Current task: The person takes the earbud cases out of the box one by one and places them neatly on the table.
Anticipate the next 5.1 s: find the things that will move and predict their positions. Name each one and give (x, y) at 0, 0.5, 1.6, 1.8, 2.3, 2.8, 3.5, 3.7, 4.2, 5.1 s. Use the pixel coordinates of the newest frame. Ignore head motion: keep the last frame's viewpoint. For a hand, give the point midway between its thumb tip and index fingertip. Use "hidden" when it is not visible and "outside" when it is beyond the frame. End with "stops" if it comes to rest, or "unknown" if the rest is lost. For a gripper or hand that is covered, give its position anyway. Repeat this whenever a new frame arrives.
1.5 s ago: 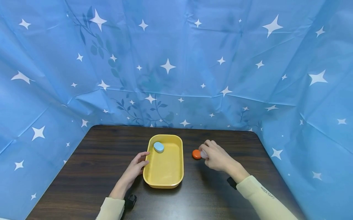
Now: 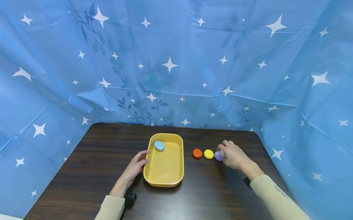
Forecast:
pale pink earbud case: (222, 153) (227, 155) (229, 157) (229, 157) (233, 157) stops
right hand: (224, 155) (229, 157) (231, 159) (231, 159) (229, 154) (221, 151) (207, 148) (204, 147) (197, 146) (183, 140)

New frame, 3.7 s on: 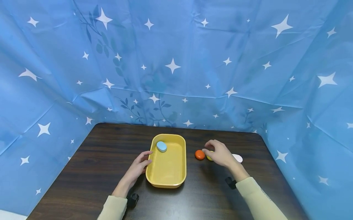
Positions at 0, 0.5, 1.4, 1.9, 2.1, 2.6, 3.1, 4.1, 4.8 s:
right hand: (207, 149) (199, 147) (185, 141) (177, 137) (174, 136) (168, 134) (166, 135) (164, 140) (164, 148)

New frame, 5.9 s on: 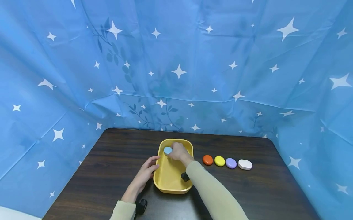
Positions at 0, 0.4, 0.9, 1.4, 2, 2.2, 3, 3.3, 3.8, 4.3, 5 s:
light blue earbud case: (168, 150) (169, 149) (169, 147) (171, 145) (174, 142) (175, 142) (185, 145) (188, 146) (192, 148) (197, 148) (204, 150)
right hand: (172, 154) (172, 150) (172, 148) (174, 145) (177, 143) (178, 143) (187, 146) (190, 147) (195, 149) (199, 149) (207, 151)

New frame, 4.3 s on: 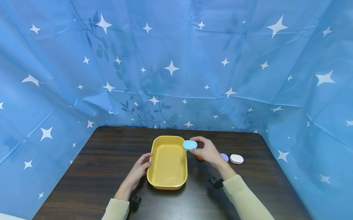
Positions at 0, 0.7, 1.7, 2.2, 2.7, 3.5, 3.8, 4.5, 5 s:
light blue earbud case: (190, 145) (197, 146) (213, 149) (217, 150) (225, 152) (233, 151) (236, 152) (245, 154) (249, 157)
right hand: (192, 146) (200, 147) (216, 149) (222, 150) (228, 152) (236, 151) (239, 152) (248, 155) (253, 157)

